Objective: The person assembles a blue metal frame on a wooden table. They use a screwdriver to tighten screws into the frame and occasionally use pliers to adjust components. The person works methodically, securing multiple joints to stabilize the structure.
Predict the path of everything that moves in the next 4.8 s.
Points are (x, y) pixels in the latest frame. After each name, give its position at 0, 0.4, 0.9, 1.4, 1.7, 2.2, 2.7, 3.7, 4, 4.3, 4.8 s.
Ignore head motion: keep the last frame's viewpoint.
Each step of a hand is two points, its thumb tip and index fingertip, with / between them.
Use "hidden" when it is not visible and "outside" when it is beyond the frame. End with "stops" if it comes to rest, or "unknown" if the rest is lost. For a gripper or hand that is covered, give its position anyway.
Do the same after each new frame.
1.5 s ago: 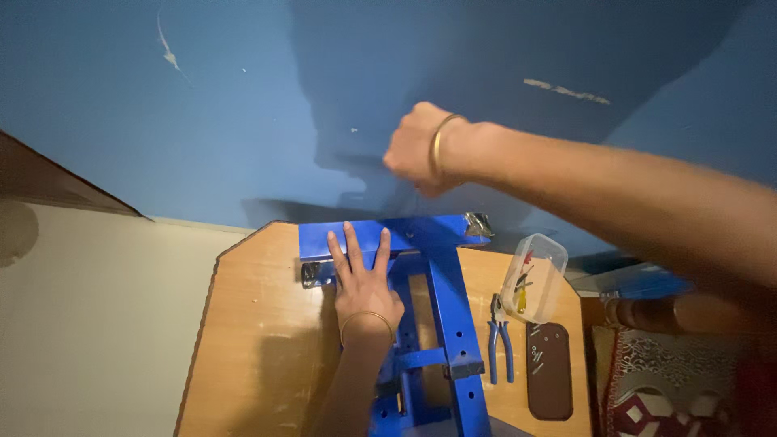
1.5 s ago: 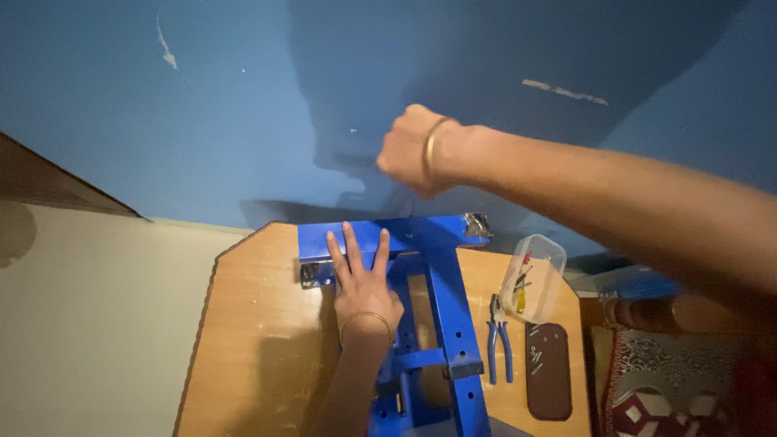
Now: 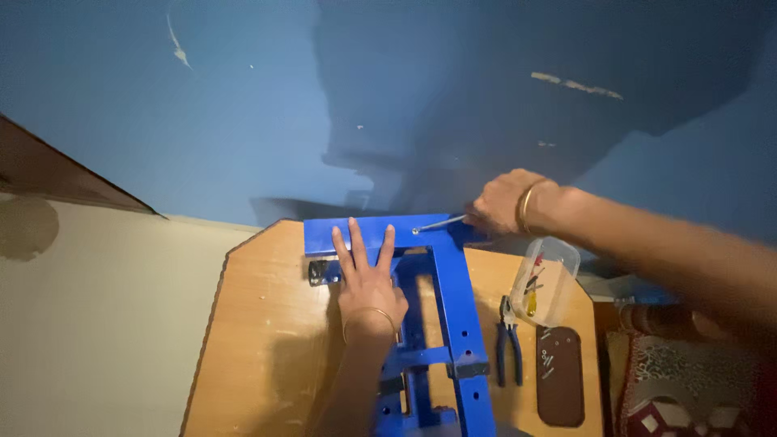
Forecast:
blue metal frame: (419, 322) (420, 319) (424, 321) (423, 320) (423, 318) (402, 316) (400, 317) (414, 324) stops
green-handled screwdriver: (464, 218) (459, 226) (460, 218) (462, 226) (501, 274) (482, 381) (482, 342) (491, 330) (475, 317) stops
blue-handled pliers: (507, 337) (507, 337) (507, 337) (507, 337) (507, 337) (507, 337) (507, 337) (498, 335) (516, 328) (514, 336) (588, 322)
left hand: (390, 292)/(390, 223) (389, 292)/(391, 223) (386, 291)/(392, 220) (399, 288)/(392, 225) (411, 270)/(405, 228) (412, 231)/(399, 213) (412, 230)/(399, 212) (507, 336)/(499, 321) (494, 330)/(488, 321) (494, 329)/(492, 315) (556, 314)/(571, 292)
right hand: (467, 223)/(489, 218) (458, 231)/(483, 243) (467, 220)/(464, 221) (461, 229)/(474, 225) (504, 282)/(493, 295) (494, 399)/(493, 389) (484, 355)/(493, 344) (477, 324)/(481, 321) (497, 328)/(511, 325) (493, 355)/(511, 344) (610, 311)/(561, 300)

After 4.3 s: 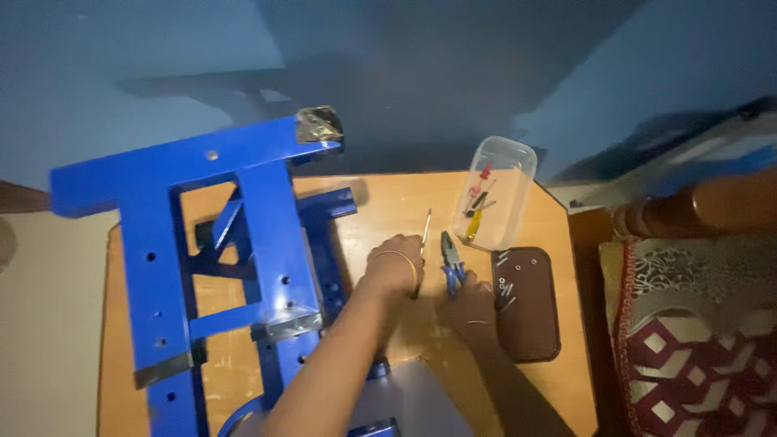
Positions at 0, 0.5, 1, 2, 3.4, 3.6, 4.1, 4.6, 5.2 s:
blue metal frame: (218, 282) (218, 282) (218, 282) (218, 282) (218, 282) (218, 282) (218, 282) (218, 282) (225, 262)
blue-handled pliers: (453, 272) (401, 230) (59, 66) outside hidden outside hidden hidden outside
left hand: (411, 267)/(414, 252) (401, 229)/(419, 195) outside/(119, 13) outside outside unknown
right hand: (439, 298)/(464, 282) (449, 207)/(420, 210) outside/(170, 25) (123, 17)/(147, 50) (92, 124)/(70, 38) (108, 118)/(88, 34) (202, 177)/(232, 103) (160, 128)/(194, 61) outside

